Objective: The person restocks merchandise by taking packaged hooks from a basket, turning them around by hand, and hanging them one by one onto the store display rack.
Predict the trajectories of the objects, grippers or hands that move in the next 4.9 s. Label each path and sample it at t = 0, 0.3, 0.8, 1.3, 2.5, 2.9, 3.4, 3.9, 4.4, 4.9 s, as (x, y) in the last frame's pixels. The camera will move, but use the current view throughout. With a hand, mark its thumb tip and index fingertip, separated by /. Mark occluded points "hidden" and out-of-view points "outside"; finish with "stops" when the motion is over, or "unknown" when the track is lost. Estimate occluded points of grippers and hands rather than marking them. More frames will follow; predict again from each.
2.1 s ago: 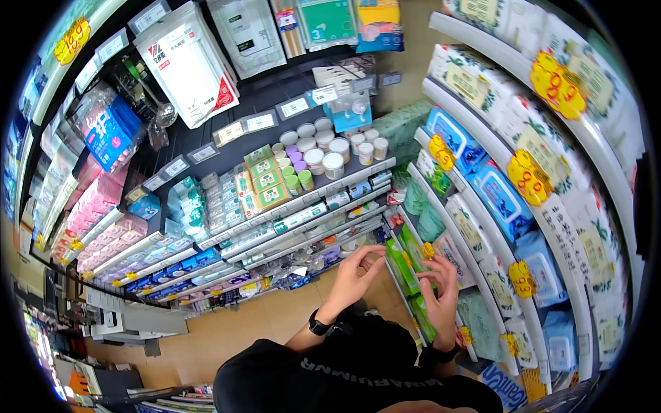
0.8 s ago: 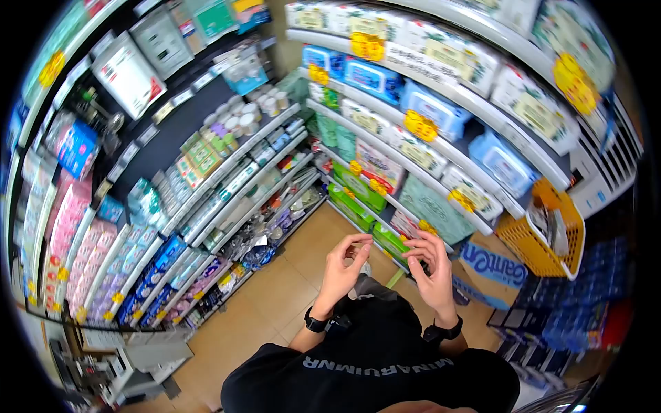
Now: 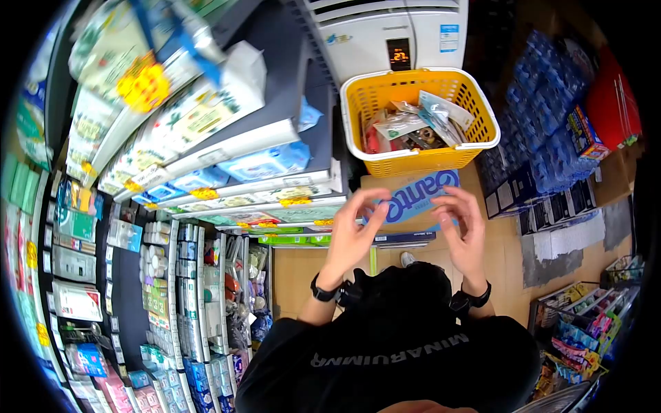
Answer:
white and blue pack of round suction hooks: (444, 115) (444, 115) (445, 115) (446, 117) (444, 121) (449, 130) (443, 145) (443, 143) (444, 148) (437, 166)
left hand: (386, 207)/(386, 194) (440, 115)/(437, 114) (427, 101)/(420, 110) (429, 107)/(426, 113) (445, 157)/(431, 129) (434, 163)/(421, 142) (413, 163)/(412, 156) (413, 160)/(413, 157) (434, 168)/(425, 150) (431, 184)/(436, 173)
right hand: (442, 214)/(445, 190) (487, 175)/(488, 156) (506, 162)/(505, 148) (506, 163)/(506, 149) (472, 148)/(465, 140) (478, 149)/(475, 141) (476, 153)/(475, 138) (470, 157)/(472, 136) (462, 163)/(467, 135) (457, 176)/(455, 150)

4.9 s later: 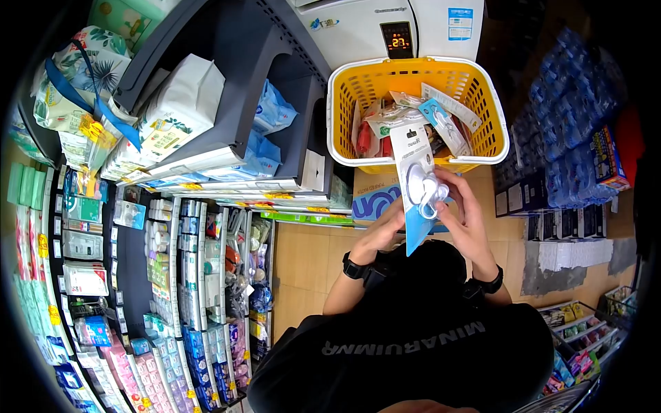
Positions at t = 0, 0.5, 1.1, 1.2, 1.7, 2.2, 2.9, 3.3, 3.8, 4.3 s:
white and blue pack of round suction hooks: (418, 186) (433, 175) (434, 166) (434, 167) (433, 165) (431, 173) (421, 182) (411, 181) (334, 221) (255, 281)
left hand: (400, 211)/(420, 189) (417, 197)/(406, 172) (396, 188)/(395, 167) (393, 187)/(394, 167) (392, 185)/(395, 168) (405, 197)/(402, 167) (432, 208)/(414, 177) (408, 224)/(379, 178) (313, 249)/(306, 237) (255, 306)/(252, 302)
right hand: (435, 206)/(439, 173) (477, 186)/(455, 174) (470, 181)/(466, 165) (470, 180)/(469, 160) (467, 180)/(470, 156) (454, 186)/(463, 155) (438, 211)/(438, 184) (443, 197)/(442, 179) (371, 213)/(364, 189) (273, 263)/(259, 248)

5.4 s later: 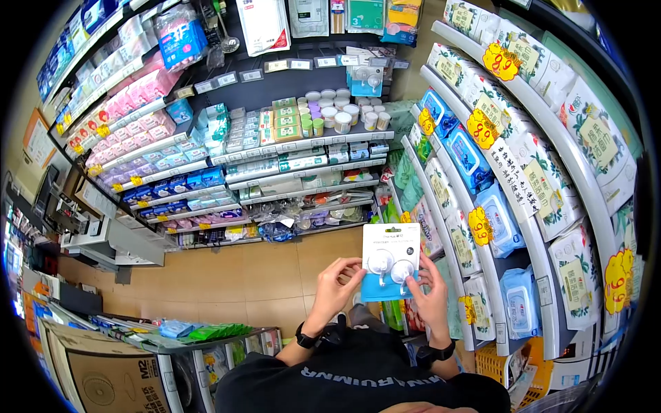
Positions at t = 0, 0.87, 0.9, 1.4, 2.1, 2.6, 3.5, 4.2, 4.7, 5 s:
white and blue pack of round suction hooks: (390, 261) (360, 152) (360, 150) (370, 117) (370, 83) stops
left hand: (363, 272)/(359, 262) (347, 181)/(333, 160) (348, 178)/(333, 158) (357, 138)/(348, 121) (353, 97)/(352, 86) (353, 92)/(354, 81) (356, 91)/(355, 82) (313, 45)/(315, 35) (318, 61)/(323, 43) (324, 91)/(335, 68)
right hand: (408, 279)/(421, 256) (376, 164)/(382, 146) (375, 162)/(381, 144) (381, 130)/(390, 118) (378, 96)/(388, 87) (377, 90)/(387, 79) (377, 86)/(385, 79) (381, 107)/(387, 96) (398, 149)/(406, 134) (412, 177)/(423, 158)

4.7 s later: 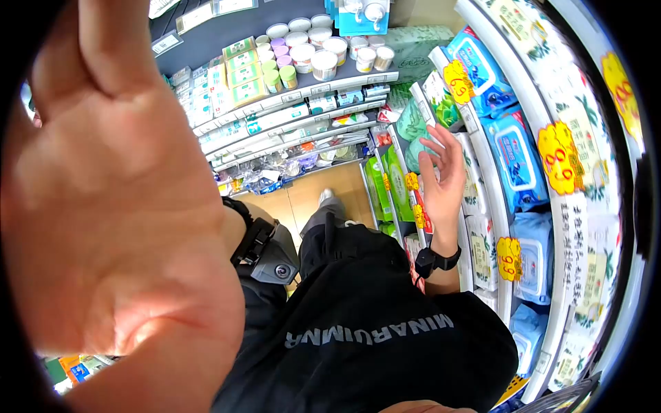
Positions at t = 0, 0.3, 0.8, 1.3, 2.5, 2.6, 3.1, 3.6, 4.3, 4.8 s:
narrow white and blue pack of oval hooks: hidden hidden hidden (501, 372) (501, 372) (501, 372) (497, 375) (503, 385) (514, 409) outside
left hand: (97, 229)/outside outside/(210, 223) (390, 359)/(407, 335) outside/(452, 408) (520, 376)/(523, 368) (520, 373)/(523, 364) (516, 367)/(512, 362) (519, 374)/(520, 368) (508, 409)/(512, 404) outside
right hand: (424, 153)/(439, 125) (444, 222)/(466, 192) (425, 365)/(450, 349) outside outside unknown

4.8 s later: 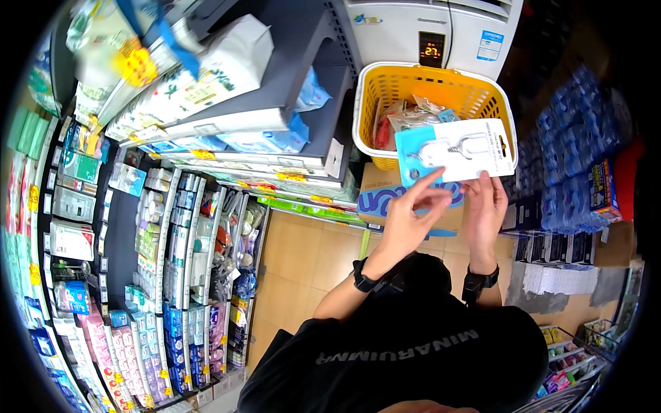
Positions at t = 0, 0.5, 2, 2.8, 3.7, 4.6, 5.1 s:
narrow white and blue pack of oval hooks: (453, 152) (378, 221) (322, 245) (326, 238) (325, 238) (298, 243) (249, 250)
left hand: (447, 199)/(442, 170) (329, 231)/(332, 213) (313, 261)/(326, 235) (320, 252)/(319, 231) (300, 249)/(309, 234) (293, 256)/(312, 236) (258, 263)/(255, 237)
right hand: (486, 173)/(476, 163) (428, 216)/(417, 208) (316, 267)/(342, 230) (346, 256)/(358, 230) (350, 256)/(357, 233) (299, 268)/(304, 238) (268, 269)/(264, 251)

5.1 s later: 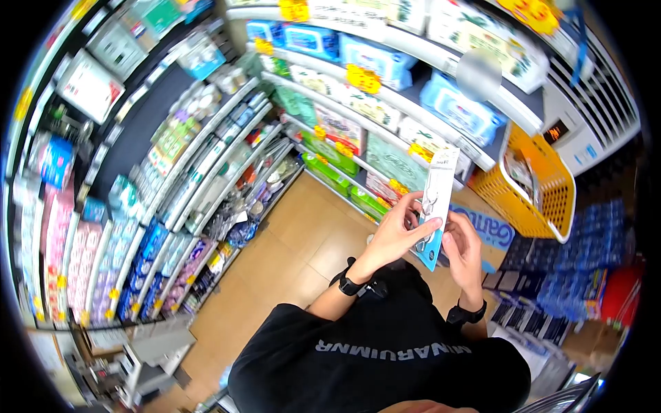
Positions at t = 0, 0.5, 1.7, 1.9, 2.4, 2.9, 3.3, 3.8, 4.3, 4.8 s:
narrow white and blue pack of oval hooks: (436, 206) (329, 188) (222, 117) (216, 113) (197, 94) (190, 83) (188, 77) (178, 72) (171, 71) (170, 70)
left hand: (437, 224)/(425, 195) (310, 211)/(303, 199) (200, 115)/(195, 110) (195, 111)/(191, 108) (183, 94)/(180, 92) (177, 82)/(177, 83) (177, 80)/(177, 79) (172, 77)/(167, 74) (164, 74)/(163, 73) (160, 72)/(159, 74)
right hand: (443, 235)/(442, 214) (365, 196)/(358, 183) (246, 113)/(242, 109) (239, 110)/(235, 106) (212, 95)/(210, 84) (200, 86)/(199, 72) (198, 82)/(197, 67) (196, 82)/(195, 68) (199, 81)/(197, 67) (204, 79)/(203, 66)

